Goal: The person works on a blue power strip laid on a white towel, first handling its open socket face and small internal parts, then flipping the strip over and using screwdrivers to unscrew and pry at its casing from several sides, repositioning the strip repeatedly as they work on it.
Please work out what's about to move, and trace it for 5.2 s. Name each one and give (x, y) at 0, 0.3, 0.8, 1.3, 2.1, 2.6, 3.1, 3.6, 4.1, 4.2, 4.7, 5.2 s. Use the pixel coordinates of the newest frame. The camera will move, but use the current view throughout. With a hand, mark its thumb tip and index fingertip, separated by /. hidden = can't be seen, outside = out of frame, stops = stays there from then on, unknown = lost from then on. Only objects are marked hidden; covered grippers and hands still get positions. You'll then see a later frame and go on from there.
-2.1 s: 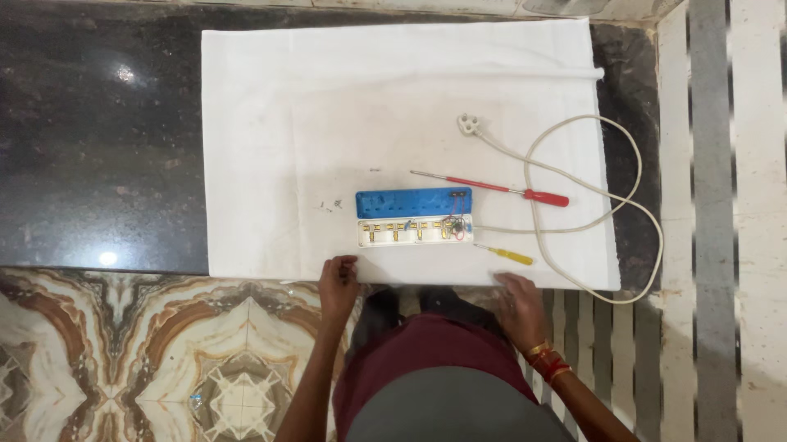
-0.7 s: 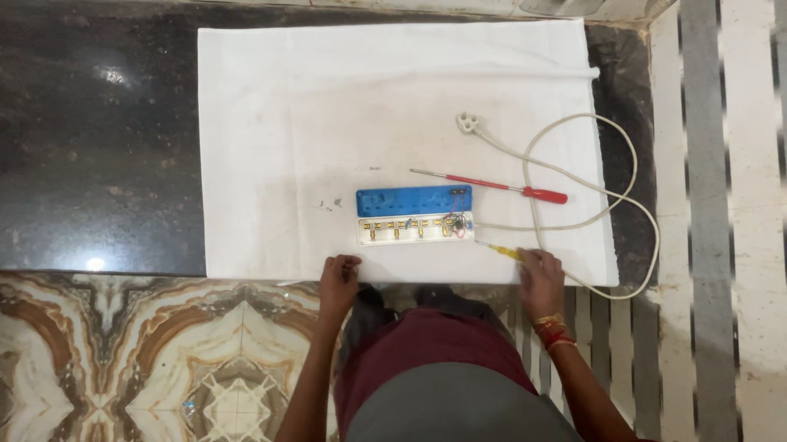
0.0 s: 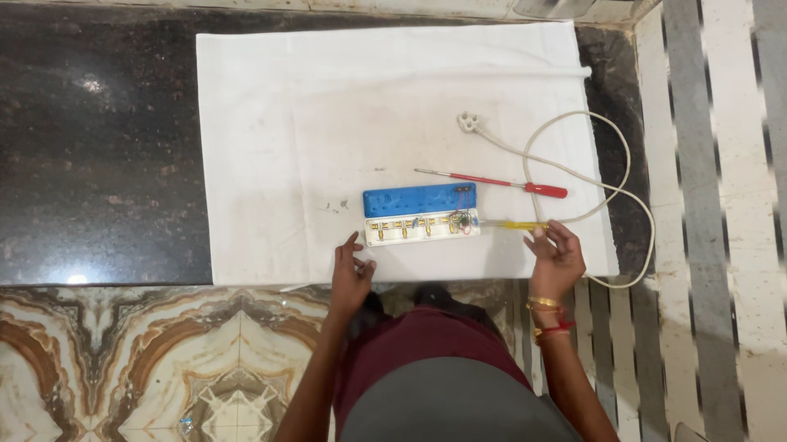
small yellow screwdriver: (514, 225) (509, 219) (502, 216) (502, 214) (500, 218) (500, 218) (486, 221) (481, 215) (480, 213) (480, 213) (515, 209) (501, 193)
right hand: (538, 230)/(550, 222) (531, 221)/(540, 215) (522, 218)/(530, 215) (521, 215)/(529, 211) (519, 218)/(527, 215) (519, 218)/(527, 214) (503, 219)/(510, 215) (499, 212)/(506, 208) (499, 211)/(504, 207) (498, 212)/(504, 208) (540, 215)/(543, 217) (522, 196)/(528, 198)

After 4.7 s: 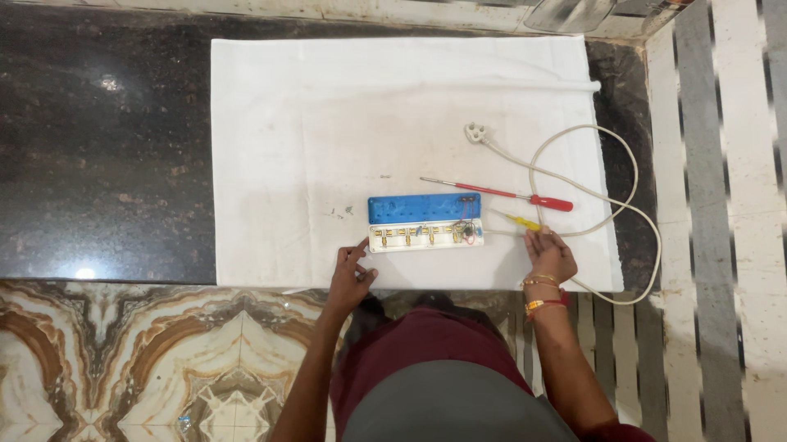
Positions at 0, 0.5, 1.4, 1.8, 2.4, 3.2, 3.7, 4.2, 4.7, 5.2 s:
blue and white power strip: (425, 221) (425, 221) (425, 221) (425, 221) (425, 221) (425, 221) (424, 214) (426, 228) (426, 235) (426, 240)
small yellow screwdriver: (520, 221) (505, 204) (496, 203) (498, 203) (520, 210) (514, 204) stops
left hand: (374, 274)/(368, 239) (373, 274)/(367, 239) (373, 274)/(367, 239) (373, 273)/(366, 239) (371, 273)/(365, 239) (358, 221)/(353, 210) (369, 213)/(362, 198) (376, 241)/(362, 224) (377, 256)/(364, 240) (384, 266)/(368, 251)
right hand: (545, 227)/(548, 229) (528, 208)/(534, 209) (516, 210)/(525, 207) (520, 208)/(527, 205) (541, 212)/(543, 216) (472, 192)/(480, 193) (479, 201)/(480, 197) (485, 223)/(487, 211) (484, 234)/(487, 225) (481, 244)/(485, 226)

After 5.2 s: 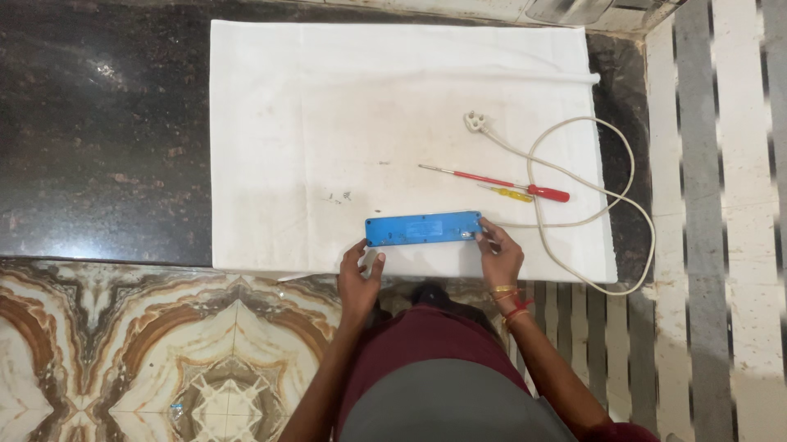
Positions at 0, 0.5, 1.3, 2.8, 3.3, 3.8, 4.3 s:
left hand: (380, 255)/(365, 239) (372, 248)/(363, 237) (366, 245)/(359, 238) (387, 246)/(375, 222) (411, 249)/(404, 218) (414, 256)/(407, 222) (409, 259)/(406, 226)
right hand: (478, 235)/(482, 218) (473, 236)/(479, 214) (469, 249)/(472, 224) (474, 241)/(469, 225) (474, 240)/(472, 224) (439, 253)/(435, 217) (440, 254)/(434, 222)

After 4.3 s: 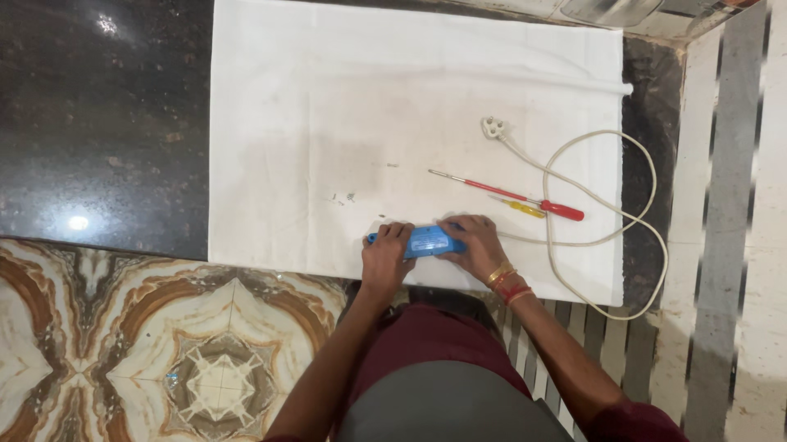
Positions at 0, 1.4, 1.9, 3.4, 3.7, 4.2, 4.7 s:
left hand: (410, 260)/(411, 227) (406, 264)/(406, 227) (386, 262)/(382, 225) (410, 256)/(409, 223) (408, 257)/(407, 224) (409, 257)/(409, 223) (370, 279)/(371, 250)

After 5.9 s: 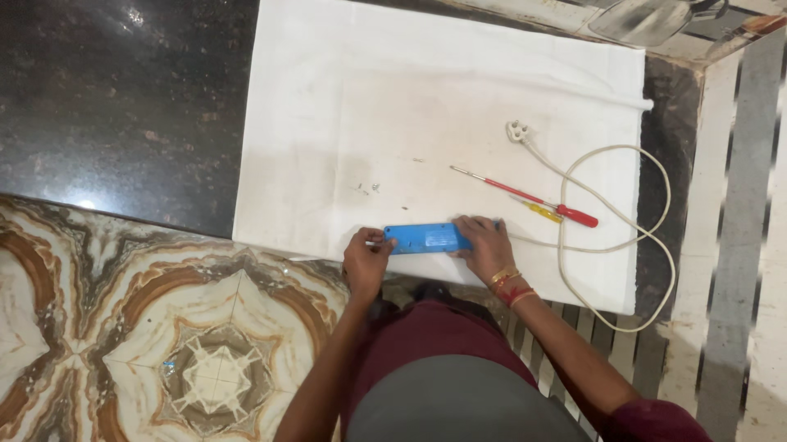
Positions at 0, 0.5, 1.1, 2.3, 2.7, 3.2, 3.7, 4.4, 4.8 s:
left hand: (394, 242)/(381, 238) (395, 248)/(385, 243) (388, 256)/(408, 222) (425, 252)/(431, 224) (422, 255)/(427, 227) (419, 255)/(423, 235) (426, 255)/(426, 238) (425, 252)/(429, 249) (431, 258)/(437, 251)
right hand: (454, 255)/(455, 221) (458, 258)/(458, 225) (456, 259)/(457, 224) (450, 258)/(448, 225) (454, 262)/(448, 227) (451, 261)/(447, 225) (459, 237)/(445, 222) (364, 188)/(357, 186) (355, 187)/(356, 181)

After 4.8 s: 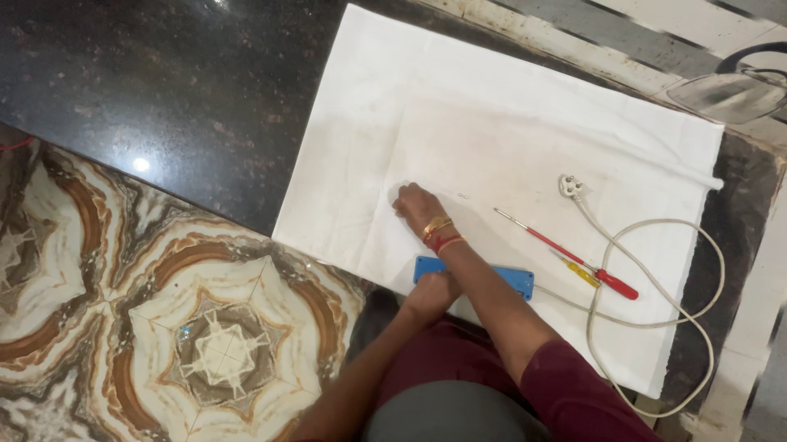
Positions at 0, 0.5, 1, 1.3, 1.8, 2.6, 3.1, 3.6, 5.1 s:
small metal screw: hidden (425, 189) (489, 270) (489, 280) (491, 283) (499, 287) (481, 260) (474, 257) (475, 257)
left hand: (454, 289)/(461, 283) (451, 282)/(457, 271) (449, 282)/(457, 270) (437, 284)/(455, 263) (434, 283)/(454, 267) (442, 274)/(454, 262) stops
right hand: (395, 206)/(396, 201) (418, 185)/(421, 182) (497, 276)/(489, 270) (498, 287)/(489, 281) (500, 292)/(493, 286) (506, 295)/(501, 286) (482, 259)/(481, 255) (474, 254)/(476, 250) (472, 253)/(473, 250)

